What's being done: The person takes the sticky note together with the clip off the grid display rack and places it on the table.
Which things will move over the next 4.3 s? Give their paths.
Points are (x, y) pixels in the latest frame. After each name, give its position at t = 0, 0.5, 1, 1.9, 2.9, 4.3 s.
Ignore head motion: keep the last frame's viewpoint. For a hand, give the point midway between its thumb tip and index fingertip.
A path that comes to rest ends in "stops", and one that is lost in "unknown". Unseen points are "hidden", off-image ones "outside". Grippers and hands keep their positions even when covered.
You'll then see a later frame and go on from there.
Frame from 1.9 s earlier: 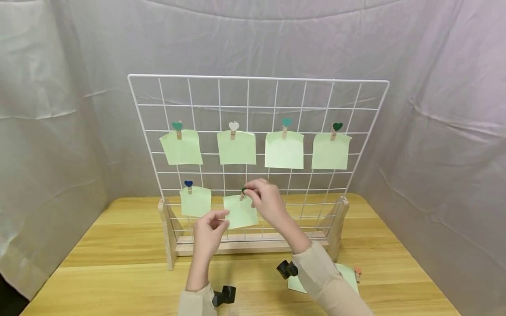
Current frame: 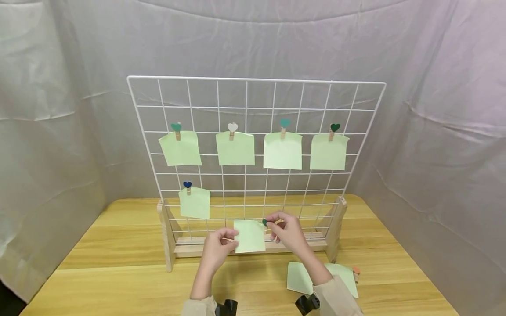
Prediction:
light green sticky note: (249, 236) (253, 243) (253, 251) (262, 268) (263, 274) (262, 278)
green heart clothespin: (265, 226) (269, 237) (275, 246) (281, 264) (282, 268) (281, 269)
left hand: (240, 238) (243, 244) (244, 252) (253, 266) (253, 273) (234, 249)
right hand: (268, 222) (272, 233) (278, 242) (284, 258) (283, 262) (257, 241)

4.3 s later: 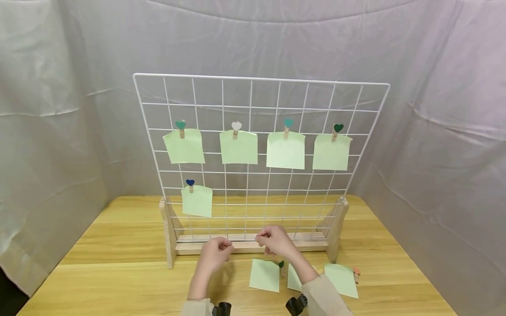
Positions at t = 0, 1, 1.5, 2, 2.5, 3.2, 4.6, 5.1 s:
left hand: (235, 247) (216, 229) (202, 218) (191, 210) (184, 204) stops
right hand: (258, 240) (231, 219) (219, 209) (205, 199) (196, 186) (192, 181) stops

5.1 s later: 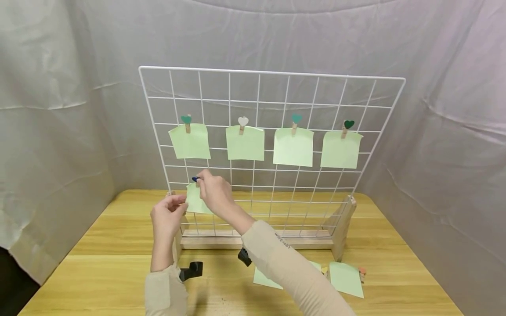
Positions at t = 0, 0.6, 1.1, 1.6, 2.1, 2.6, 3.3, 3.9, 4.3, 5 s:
light green sticky note: (198, 199) (201, 201) (209, 207) (213, 214) (215, 220) (219, 229) (226, 242) (231, 251) (233, 257) (234, 265)
blue heart clothespin: (196, 182) (201, 182) (214, 181) (221, 191) (230, 202) (239, 211) (245, 229) (248, 241) (251, 249) (253, 257)
left hand: (188, 200) (191, 205) (195, 211) (199, 217) (202, 224) (206, 233) (214, 246) (217, 254) (220, 259) (221, 266)
right hand: (198, 179) (205, 178) (216, 179) (224, 187) (233, 197) (243, 208) (249, 224) (252, 237) (255, 245) (255, 253)

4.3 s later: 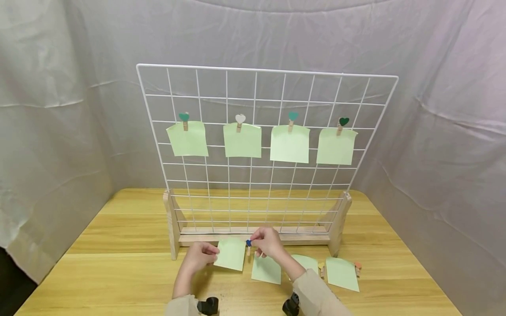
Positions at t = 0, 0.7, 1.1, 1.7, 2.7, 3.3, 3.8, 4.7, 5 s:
light green sticky note: (231, 254) (232, 261) stops
blue heart clothespin: (248, 246) (250, 254) (249, 256) stops
left hand: (218, 255) (219, 263) (219, 266) (219, 263) (212, 242) (208, 227) (206, 218) (199, 198) (196, 192)
right hand: (252, 242) (253, 249) (252, 251) (252, 251) (243, 239) (238, 228) (235, 220) (222, 199) (218, 194)

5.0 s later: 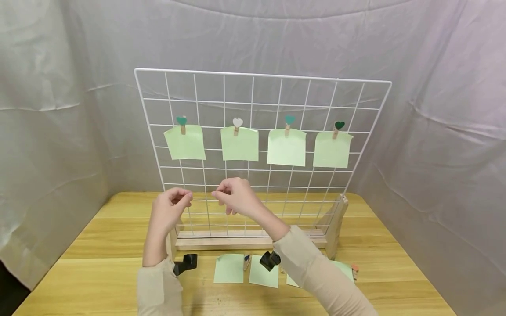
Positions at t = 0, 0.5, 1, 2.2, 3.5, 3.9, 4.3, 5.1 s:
left hand: (193, 195) (184, 184) (171, 164) (171, 154) (175, 155) (176, 153) (175, 154) (175, 160)
right hand: (215, 196) (209, 189) (203, 179) (185, 121) (183, 118) (182, 120) (182, 119) (187, 116)

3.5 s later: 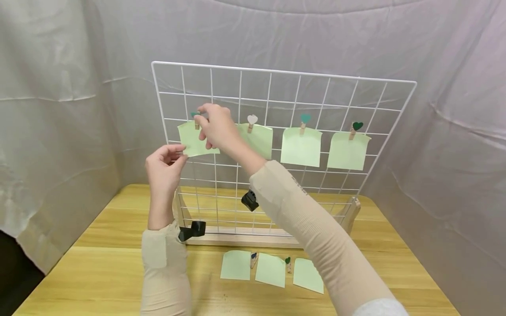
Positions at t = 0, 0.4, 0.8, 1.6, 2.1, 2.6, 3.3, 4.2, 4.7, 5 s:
light green sticky note: (198, 140) (198, 139) (197, 140) (200, 145) (201, 155) (205, 165) (213, 180) (214, 204) (211, 220) (208, 227)
teal heart clothespin: (195, 119) (195, 119) (196, 117) (200, 115) (205, 131) (215, 149) (229, 174) (240, 202) (237, 215) (233, 223)
left hand: (187, 151) (189, 148) (188, 149) (188, 155) (188, 164) (191, 173) (200, 187) (201, 211) (198, 225) (196, 232)
right hand: (197, 114) (196, 116) (197, 114) (201, 111) (207, 125) (217, 143) (233, 170) (243, 198) (238, 212) (236, 219)

